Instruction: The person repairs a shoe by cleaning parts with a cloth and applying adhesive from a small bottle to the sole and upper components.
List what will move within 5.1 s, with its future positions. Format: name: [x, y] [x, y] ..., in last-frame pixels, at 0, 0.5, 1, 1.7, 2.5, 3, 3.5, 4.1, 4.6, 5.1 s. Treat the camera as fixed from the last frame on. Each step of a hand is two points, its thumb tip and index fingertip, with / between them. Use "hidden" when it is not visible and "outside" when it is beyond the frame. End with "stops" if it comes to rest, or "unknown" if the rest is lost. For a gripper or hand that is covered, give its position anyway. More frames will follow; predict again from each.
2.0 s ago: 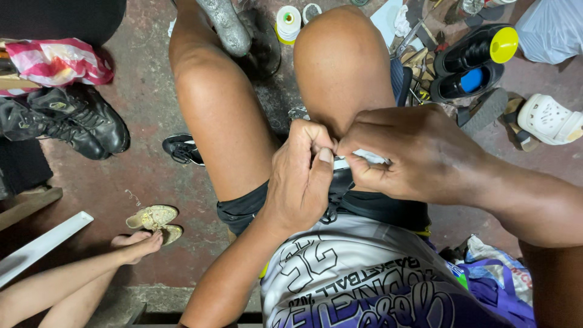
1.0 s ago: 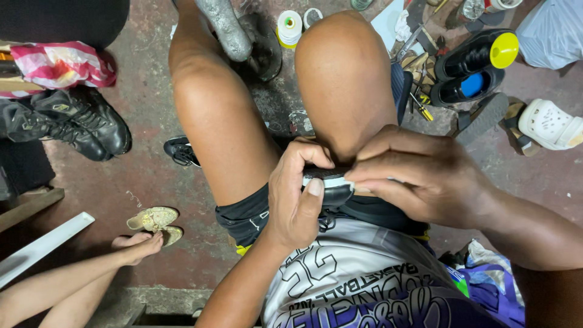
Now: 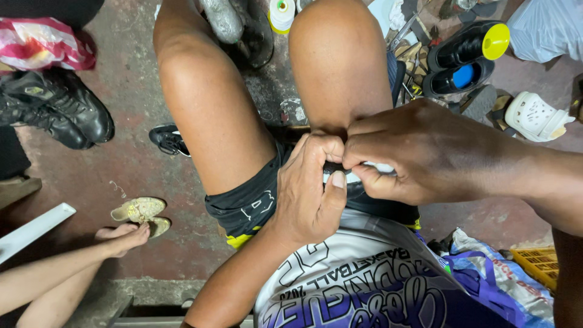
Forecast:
black sneaker with white sole: [351, 184] [324, 183] [308, 199] [295, 213] [303, 209] [310, 206] [312, 181] [331, 181] [334, 188] [336, 184]
small white cloth: [372, 169] [384, 147] [358, 145] [311, 184] [323, 180] [338, 189] [353, 166] [374, 153] [375, 159] [367, 160]
left hand: [340, 171]/[339, 152] [335, 178]/[325, 162] [290, 180]/[290, 172] [280, 180]/[272, 188] [276, 187]/[280, 172] [282, 163]/[287, 154] [335, 180]/[304, 149] [354, 173]/[327, 146] [358, 179]/[334, 150] [360, 178]/[335, 148]
right hand: [361, 178]/[357, 165] [362, 156]/[360, 147] [357, 147]/[344, 140] [299, 192]/[299, 181] [314, 194]/[307, 178] [330, 192]/[324, 182] [355, 162]/[349, 157] [362, 172]/[359, 157] [362, 180]/[352, 162] [356, 174]/[355, 164]

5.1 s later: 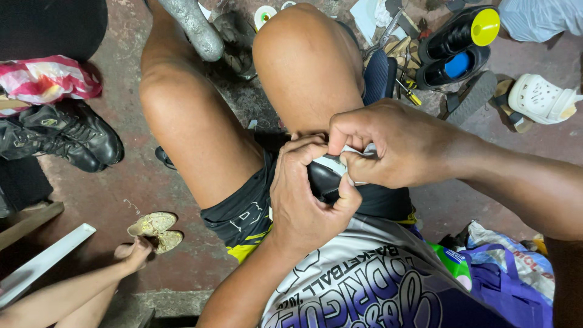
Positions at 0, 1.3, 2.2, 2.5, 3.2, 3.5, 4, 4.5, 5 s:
black sneaker with white sole: [325, 179] [332, 182] [339, 190] stops
small white cloth: [355, 154] [365, 162] [365, 181] [365, 182] [370, 192] [374, 185] [370, 174] [359, 177] [372, 173]
left hand: [349, 171]/[321, 144] [357, 173]/[323, 147] [364, 186]/[332, 154] [367, 188]/[334, 157] [363, 192]/[333, 160] [366, 193]/[334, 162] [361, 186]/[333, 158] [359, 189]/[331, 158] [359, 191]/[334, 158]
right hand: [346, 168]/[344, 159] [354, 169]/[351, 155] [362, 180]/[350, 163] [363, 179]/[355, 168] [367, 187]/[357, 173] [368, 190]/[359, 172] [360, 182]/[356, 166] [359, 184]/[354, 172] [355, 181]/[356, 167]

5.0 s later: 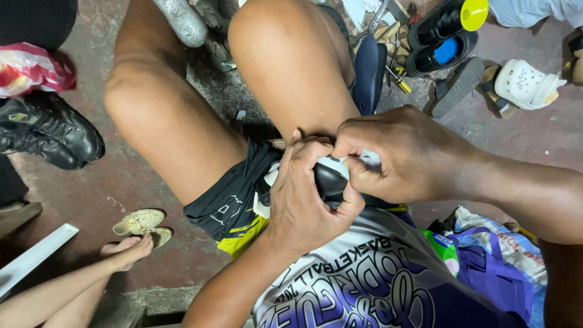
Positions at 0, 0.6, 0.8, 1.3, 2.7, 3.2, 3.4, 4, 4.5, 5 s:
black sneaker with white sole: [330, 179] [327, 183] [322, 183] [310, 185] [217, 218] [199, 189] [193, 189] [217, 193] [224, 196] [238, 185]
small white cloth: [364, 159] [364, 155] [357, 164] [375, 148] [243, 155] [225, 131] [214, 118] [228, 104] [225, 108] [270, 124]
left hand: [351, 178]/[324, 144] [352, 182]/[322, 147] [348, 182]/[315, 149] [331, 182]/[315, 162] [192, 213]/[178, 215] [111, 176]/[155, 202] [109, 180]/[151, 207] [199, 207]/[189, 234] [221, 231]/[210, 243] [230, 217]/[233, 230]
right hand: [347, 168]/[348, 153] [346, 170]/[349, 159] [347, 180]/[341, 160] [382, 157]/[380, 149] [243, 151]/[243, 153] [233, 128]/[231, 122] [218, 124]/[219, 117] [230, 102]/[231, 100] [225, 105]/[228, 103] [275, 134]/[278, 125]

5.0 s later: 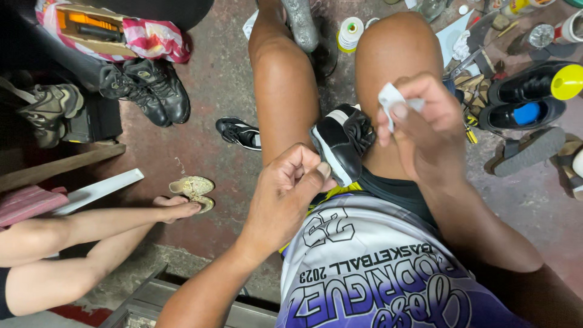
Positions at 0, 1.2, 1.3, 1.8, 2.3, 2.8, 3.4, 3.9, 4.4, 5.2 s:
black sneaker with white sole: [342, 143] [349, 143] [351, 144] [343, 141] [339, 143] [340, 137] [353, 124] [349, 123] [354, 129] [356, 127]
small white cloth: [393, 101] [394, 195] [396, 197] [388, 180] [394, 166] [384, 179] [394, 175] [388, 173] [410, 153] [401, 169]
left hand: [323, 168]/[321, 180] [351, 174]/[345, 189] [354, 174]/[349, 189] [358, 177]/[343, 188] [371, 192]/[358, 177] [369, 175]/[345, 192] [364, 163]/[352, 181] [363, 165]/[356, 177] [371, 169]/[361, 180] [375, 170]/[367, 183]
right hand: [396, 108]/[396, 105] [394, 205]/[399, 188] [392, 200]/[394, 185] [381, 186]/[382, 171] [386, 181]/[387, 167] [371, 184]/[380, 168] [384, 179]/[385, 169] [375, 172]/[390, 168] [397, 158]/[402, 150] [391, 178]/[398, 164]

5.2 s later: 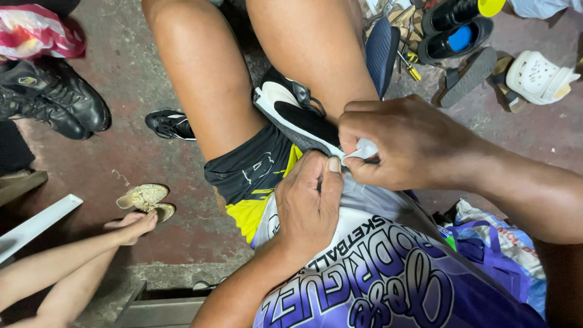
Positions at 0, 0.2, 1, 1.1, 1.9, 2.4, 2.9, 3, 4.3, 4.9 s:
small white cloth: [363, 150] [357, 158] [372, 165] [362, 169] [355, 159] [358, 168] [349, 165] [347, 165] [363, 155] [352, 164]
left hand: [335, 162]/[331, 176] [337, 161]/[332, 174] [342, 178]/[328, 181] [341, 178]/[327, 180] [339, 172]/[331, 176] [335, 163]/[326, 178] [330, 161]/[327, 177] [330, 161]/[327, 176] [336, 159]/[328, 174] [333, 155]/[327, 174]
right hand: [355, 163]/[358, 146] [347, 165]/[353, 150] [364, 175]/[366, 166] [358, 175]/[358, 167] [343, 159]/[351, 147] [360, 171]/[360, 163] [354, 162]/[355, 158] [356, 161]/[357, 157] [354, 162]/[364, 152] [351, 166]/[356, 153]

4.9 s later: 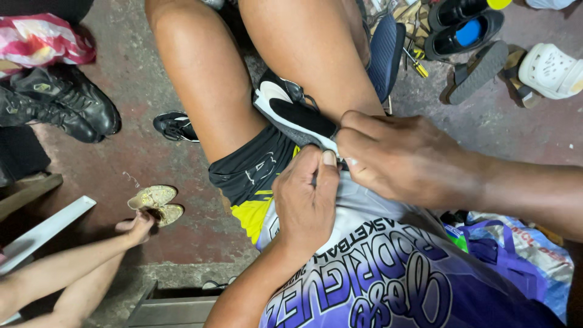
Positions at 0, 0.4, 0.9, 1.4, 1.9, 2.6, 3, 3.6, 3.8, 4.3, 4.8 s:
black sneaker with white sole: [296, 115] [299, 125] [287, 169] [246, 225] [259, 213] [286, 202] [299, 180] [297, 171] [296, 170] [292, 173] [302, 166]
small white cloth: [350, 161] [402, 127] [274, 134] [286, 186] [300, 189] [352, 117] [371, 130] [368, 133] [350, 143] [300, 159] [332, 150]
left hand: [331, 153]/[325, 172] [338, 168]/[316, 187] [295, 191]/[286, 199] [234, 247]/[222, 243] [255, 232]/[252, 221] [262, 187]/[282, 168] [290, 173]/[284, 164] [290, 156]/[282, 155] [289, 149]/[281, 151] [288, 143]/[286, 147] [297, 142]/[293, 142]
right hand: [349, 164]/[353, 150] [398, 137]/[407, 130] [271, 138]/[269, 130] [273, 192]/[274, 183] [297, 195]/[294, 188] [343, 127]/[346, 109] [383, 122]/[366, 123] [367, 139]/[348, 141] [337, 151]/[319, 146] [305, 161]/[305, 155] [323, 157]/[325, 143]

